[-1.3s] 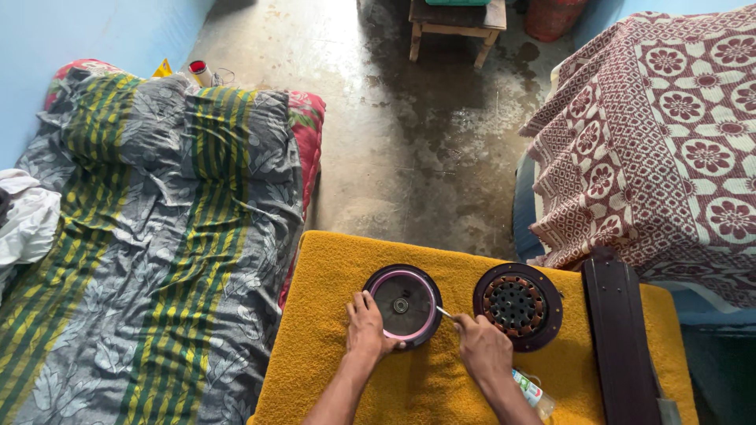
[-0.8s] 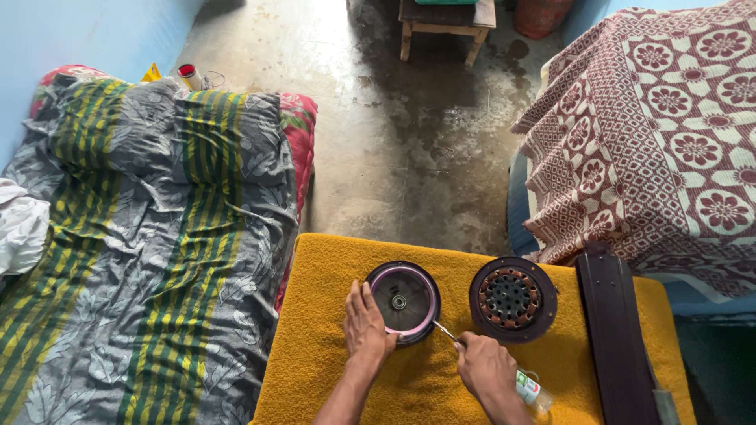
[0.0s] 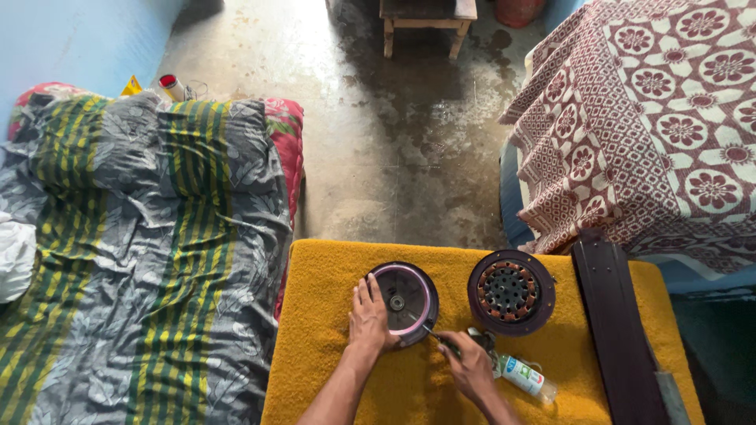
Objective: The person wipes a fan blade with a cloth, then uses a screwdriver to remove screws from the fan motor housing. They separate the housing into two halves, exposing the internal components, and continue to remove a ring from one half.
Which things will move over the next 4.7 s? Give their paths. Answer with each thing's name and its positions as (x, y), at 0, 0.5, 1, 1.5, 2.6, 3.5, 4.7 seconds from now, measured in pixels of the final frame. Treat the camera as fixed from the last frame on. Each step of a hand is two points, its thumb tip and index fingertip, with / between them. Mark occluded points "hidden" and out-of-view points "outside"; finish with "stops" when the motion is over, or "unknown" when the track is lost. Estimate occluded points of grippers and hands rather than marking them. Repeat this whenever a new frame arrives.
pink ring: (399, 301) (401, 296) (402, 295) (378, 295) (390, 323) (371, 313) (393, 328)
green-handled screwdriver: (443, 342) (444, 345) (460, 355) (435, 318) hidden (477, 362) (477, 362)
dark hollow motor housing half: (400, 303) (404, 297) (409, 300) (406, 305) (456, 334) (397, 306) (397, 306)
small stained cloth: (483, 344) (483, 344) (483, 344) (483, 344) hidden (481, 341) (468, 356)
left hand: (398, 343)/(367, 273) (428, 334)/(382, 264) (423, 329)/(382, 260) (399, 326)/(357, 260) (395, 347)/(375, 291) (357, 325)/(379, 319) (400, 338)/(396, 316)
right hand: (439, 345)/(437, 335) (442, 356)/(449, 346) (460, 363)/(463, 362) (434, 315)/(442, 312) (476, 347)/(479, 338) (474, 348)/(488, 333) (471, 344)/(476, 331)

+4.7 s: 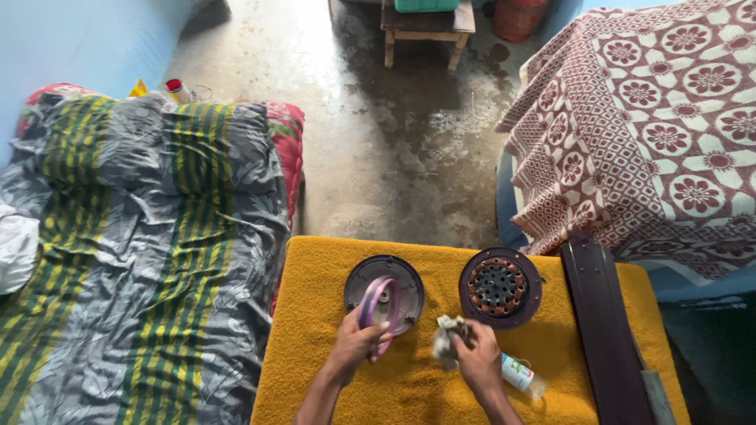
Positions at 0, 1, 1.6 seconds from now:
small stained cloth: (449, 340) (396, 305) (400, 286)
left hand: (384, 324)/(382, 304) (385, 318)/(393, 295) (391, 310)/(394, 308)
right hand: (454, 332)/(460, 321) (397, 312)/(391, 297) (391, 308)/(383, 298)

